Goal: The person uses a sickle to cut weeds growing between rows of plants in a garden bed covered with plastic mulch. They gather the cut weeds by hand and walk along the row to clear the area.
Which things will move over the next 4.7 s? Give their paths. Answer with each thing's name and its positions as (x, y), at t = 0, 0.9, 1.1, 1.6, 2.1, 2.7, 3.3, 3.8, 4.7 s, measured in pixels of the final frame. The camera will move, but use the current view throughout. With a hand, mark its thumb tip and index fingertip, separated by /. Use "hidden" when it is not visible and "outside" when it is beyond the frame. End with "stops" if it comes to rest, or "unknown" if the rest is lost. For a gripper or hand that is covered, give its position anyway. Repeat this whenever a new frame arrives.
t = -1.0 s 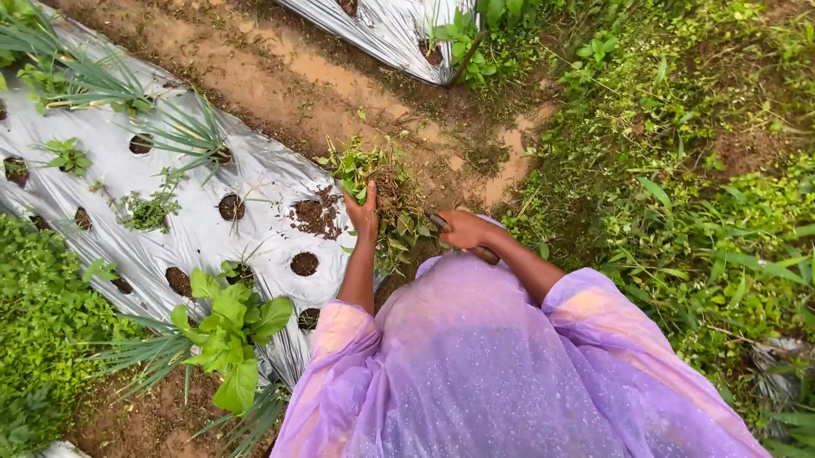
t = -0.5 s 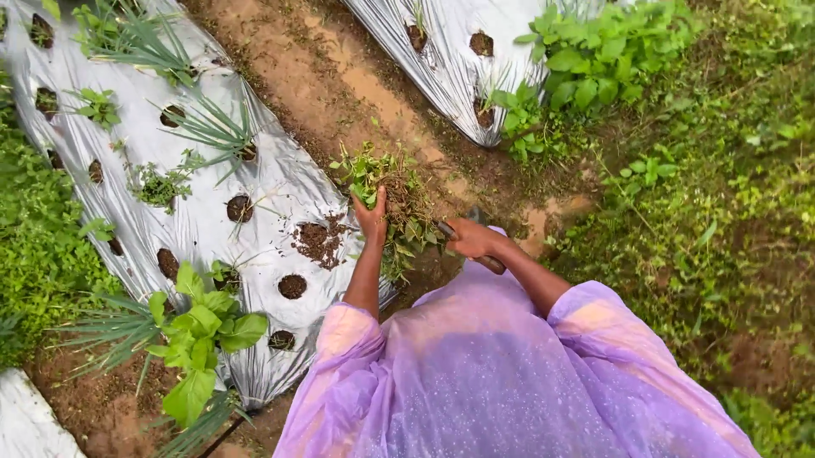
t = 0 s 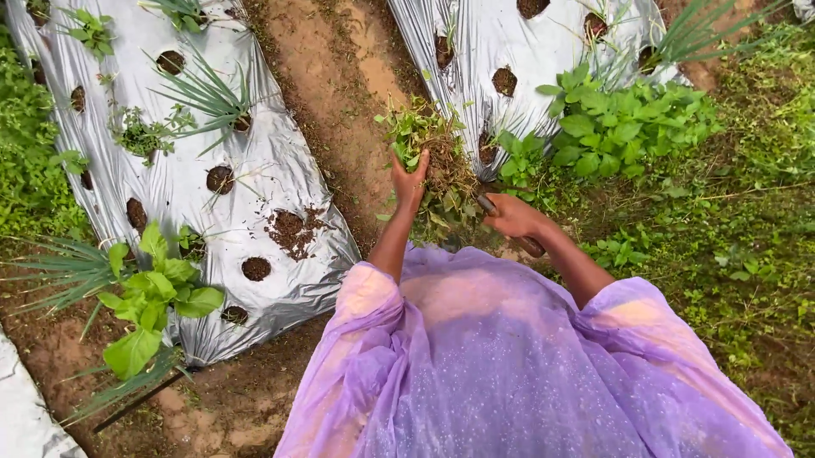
bunch of cut weeds: (436, 163) (311, 39) (280, 20) outside outside outside outside outside outside
sickle with wooden handle: (488, 206) (380, 86) (355, 64) (303, 2) outside outside outside outside outside
left hand: (427, 150)/(391, 148) (298, 21)/(270, 37) outside/(235, 15) outside outside outside outside outside outside
right hand: (487, 220)/(482, 202) (381, 103)/(381, 99) (359, 82)/(358, 83) (307, 11)/(307, 18) outside outside outside outside outside

